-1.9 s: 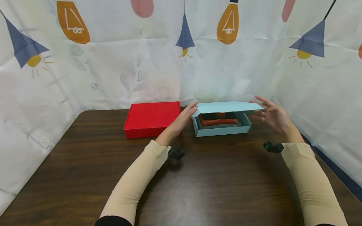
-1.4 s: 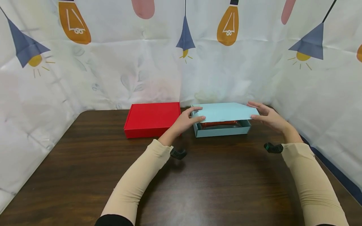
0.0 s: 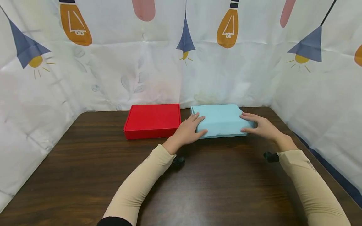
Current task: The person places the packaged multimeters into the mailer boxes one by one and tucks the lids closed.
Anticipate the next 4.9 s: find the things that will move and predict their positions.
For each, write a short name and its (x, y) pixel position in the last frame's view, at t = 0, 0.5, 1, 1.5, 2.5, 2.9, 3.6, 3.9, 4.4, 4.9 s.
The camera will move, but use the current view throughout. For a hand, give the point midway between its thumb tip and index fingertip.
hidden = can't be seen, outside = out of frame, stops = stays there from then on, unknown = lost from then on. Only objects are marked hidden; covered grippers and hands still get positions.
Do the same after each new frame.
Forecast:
right hand: (238, 124) (234, 126) (230, 125) (225, 126) (227, 125) (239, 127) stops

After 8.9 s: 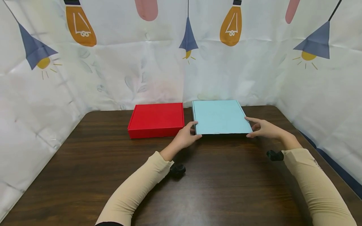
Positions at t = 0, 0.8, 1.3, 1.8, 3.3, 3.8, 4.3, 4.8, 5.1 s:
left hand: (194, 129) (195, 128) (194, 127) (194, 127) (204, 124) stops
right hand: (242, 126) (243, 124) (240, 124) (239, 126) (232, 124) (230, 123) stops

